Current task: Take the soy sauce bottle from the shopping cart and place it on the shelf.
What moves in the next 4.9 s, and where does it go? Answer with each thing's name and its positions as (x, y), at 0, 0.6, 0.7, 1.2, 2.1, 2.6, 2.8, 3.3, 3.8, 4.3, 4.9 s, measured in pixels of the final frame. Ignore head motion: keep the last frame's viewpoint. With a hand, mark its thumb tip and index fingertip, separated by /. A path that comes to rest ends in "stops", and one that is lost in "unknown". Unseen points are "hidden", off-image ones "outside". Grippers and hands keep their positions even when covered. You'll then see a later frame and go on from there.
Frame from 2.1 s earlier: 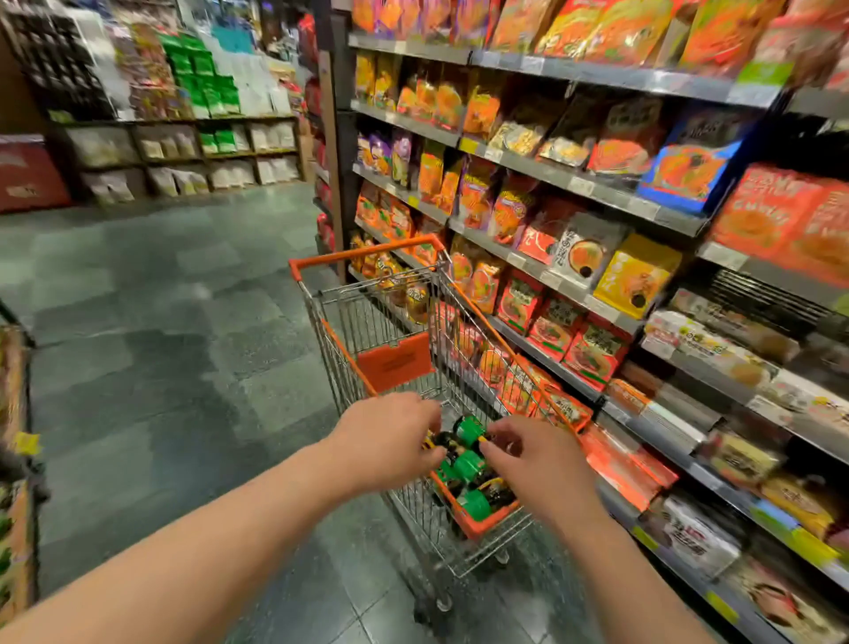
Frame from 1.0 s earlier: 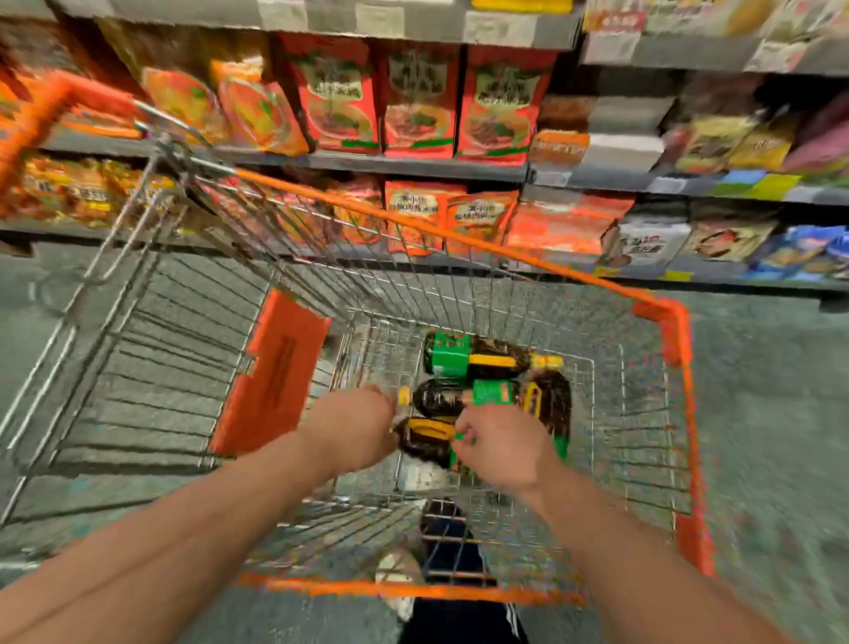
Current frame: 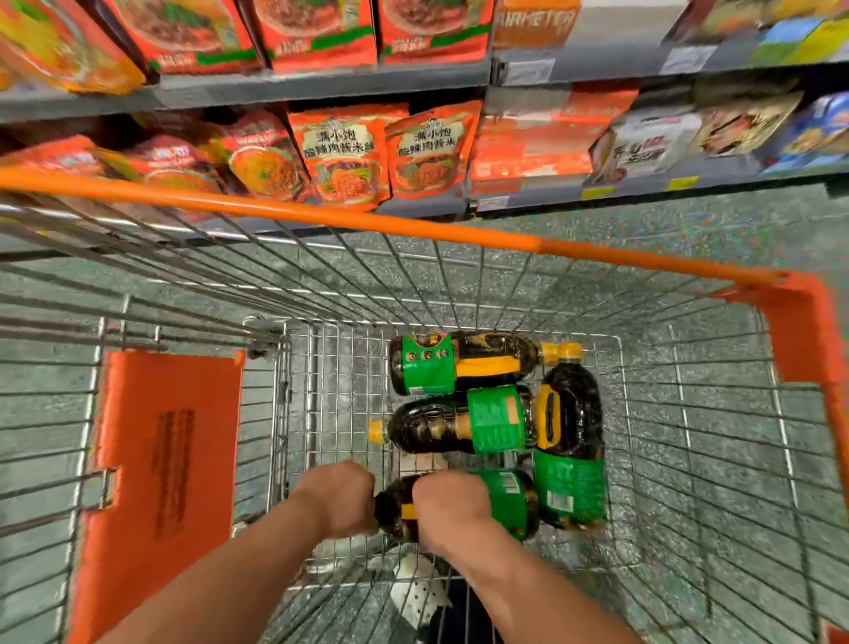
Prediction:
soy sauce bottle with yellow cap and green label: (458, 505) outside outside hidden hidden hidden hidden hidden hidden hidden hidden
left hand: (375, 521)/(357, 506) outside unknown
right hand: (441, 508)/(434, 496) outside outside unknown

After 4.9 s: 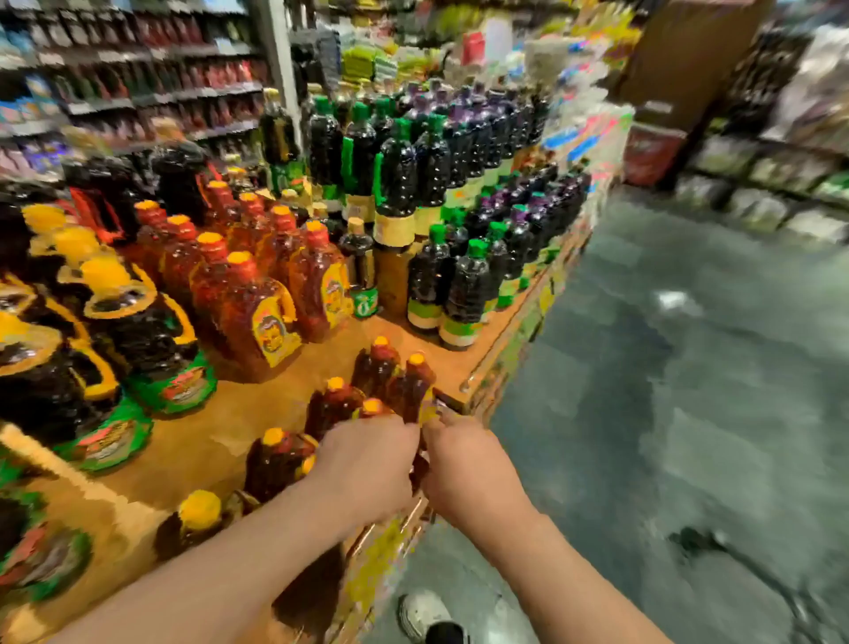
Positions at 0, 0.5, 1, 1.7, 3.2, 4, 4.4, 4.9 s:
left hand: (407, 455)/(409, 440) outside outside outside outside outside outside outside
right hand: (424, 453)/(425, 436) outside outside outside outside outside outside outside

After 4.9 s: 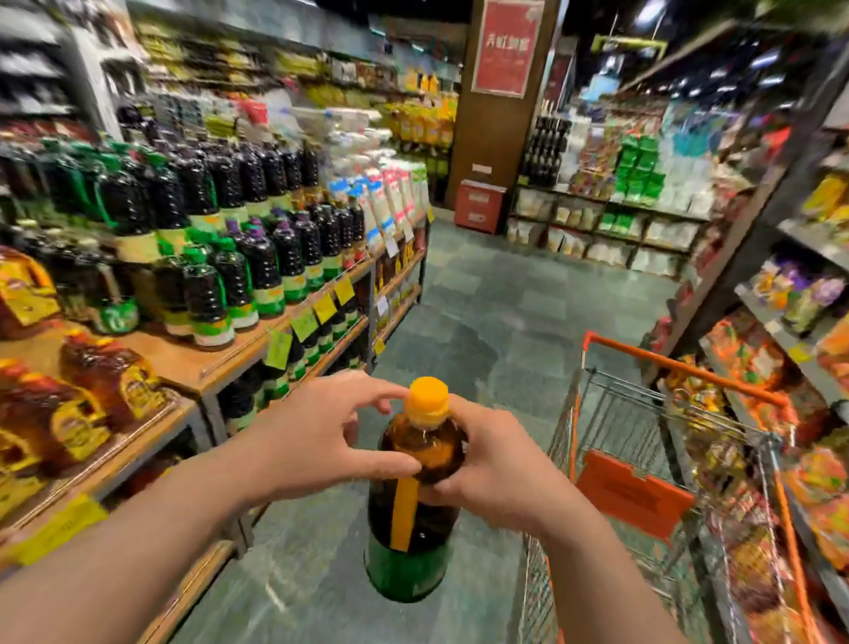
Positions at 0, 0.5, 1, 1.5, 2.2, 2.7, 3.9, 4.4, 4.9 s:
soy sauce bottle with yellow cap and green label: (414, 498) (65, 607) outside outside outside outside outside stops
left hand: (420, 462)/(410, 414) (34, 468)/(8, 455) outside outside outside outside outside (242, 614)/(251, 578) outside
right hand: (413, 491)/(396, 423) (62, 560)/(37, 521) outside outside outside outside outside (260, 598)/(272, 583) outside

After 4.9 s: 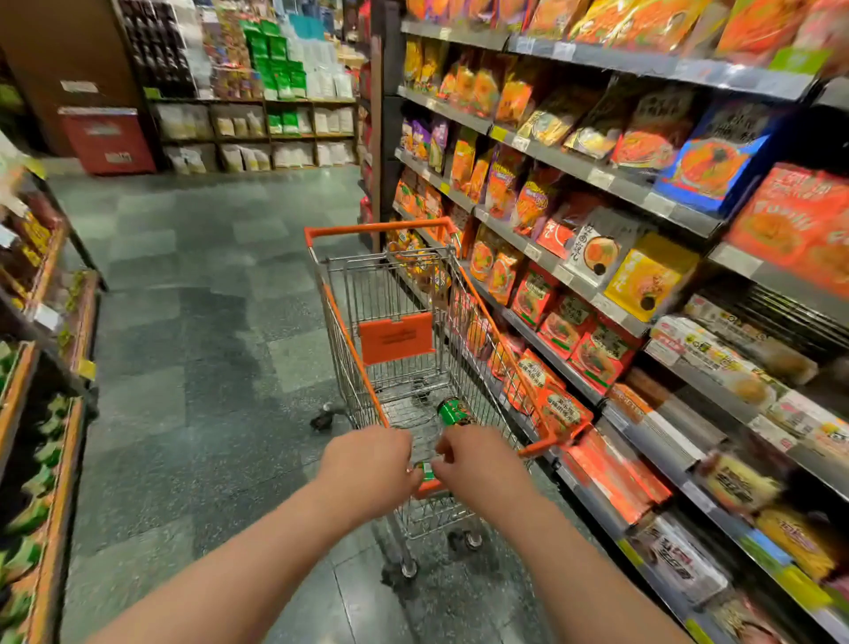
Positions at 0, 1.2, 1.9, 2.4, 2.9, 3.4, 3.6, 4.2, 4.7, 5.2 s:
soy sauce bottle with yellow cap and green label: (455, 416) (460, 416) (456, 400) (453, 346) (441, 408) outside outside hidden hidden hidden
left hand: (425, 464)/(403, 455) (447, 425)/(442, 412) (446, 415)/(444, 400) (458, 365)/(437, 323) (423, 416)/(379, 435) outside unknown
right hand: (434, 452)/(436, 444) (454, 436)/(477, 415) (463, 412)/(473, 396) (463, 344)/(449, 334) (418, 392)/(383, 329) outside unknown

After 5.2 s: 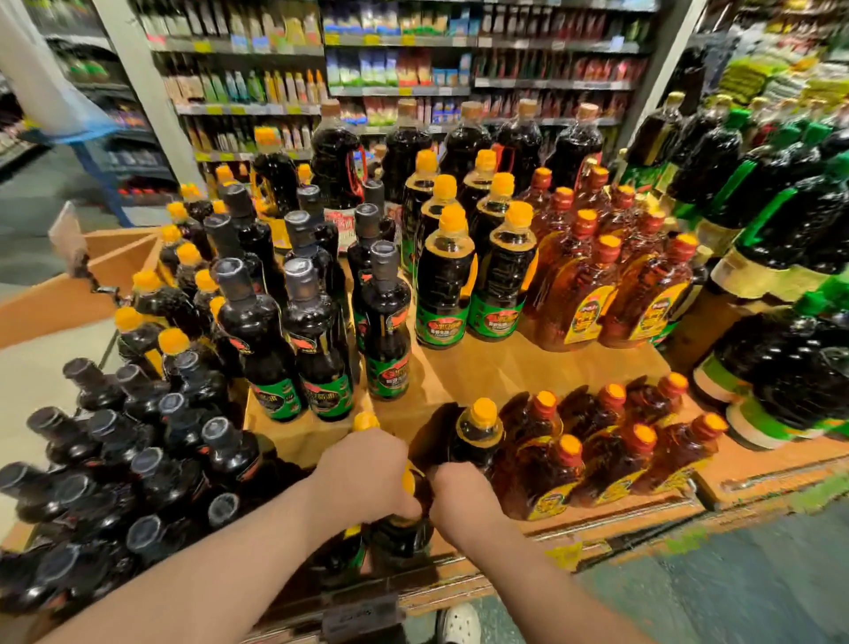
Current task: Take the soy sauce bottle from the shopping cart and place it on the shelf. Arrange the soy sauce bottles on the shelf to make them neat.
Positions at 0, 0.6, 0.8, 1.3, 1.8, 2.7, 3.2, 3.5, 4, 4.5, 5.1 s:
left hand: (416, 501)/(386, 470) (461, 478)/(415, 449) (487, 521)/(464, 488) outside unknown
right hand: (446, 497)/(436, 500) (458, 491)/(452, 484) (483, 510)/(482, 489) outside unknown

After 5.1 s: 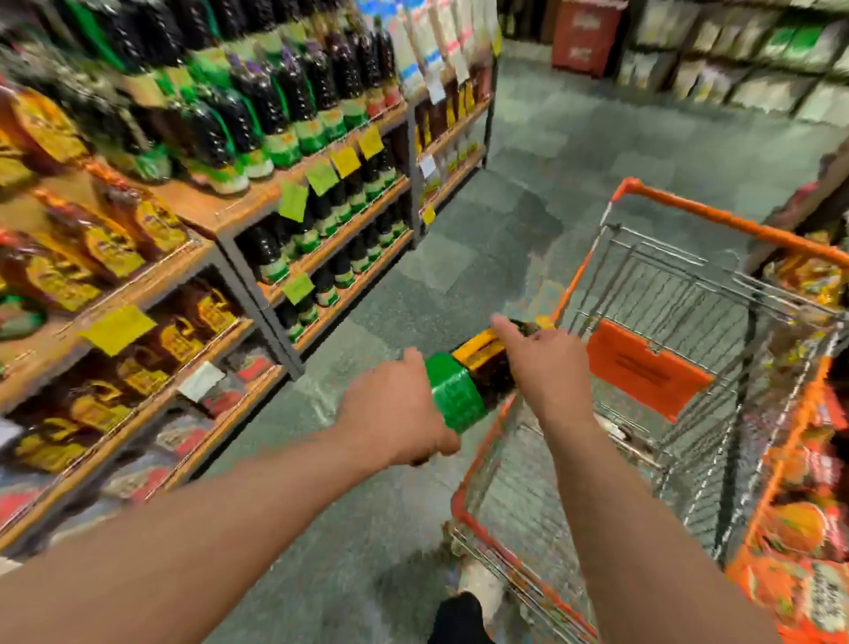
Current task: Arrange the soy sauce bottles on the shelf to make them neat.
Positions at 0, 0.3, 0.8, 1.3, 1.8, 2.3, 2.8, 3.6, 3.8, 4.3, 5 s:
soy sauce bottle with yellow cap and green label: (471, 378) (194, 420) outside outside outside outside outside outside stops
left hand: (448, 443)/(406, 378) (191, 495)/(110, 425) outside outside outside outside outside outside outside outside outside
right hand: (479, 316)/(499, 362) (165, 346)/(237, 360) outside outside outside outside outside outside outside outside outside

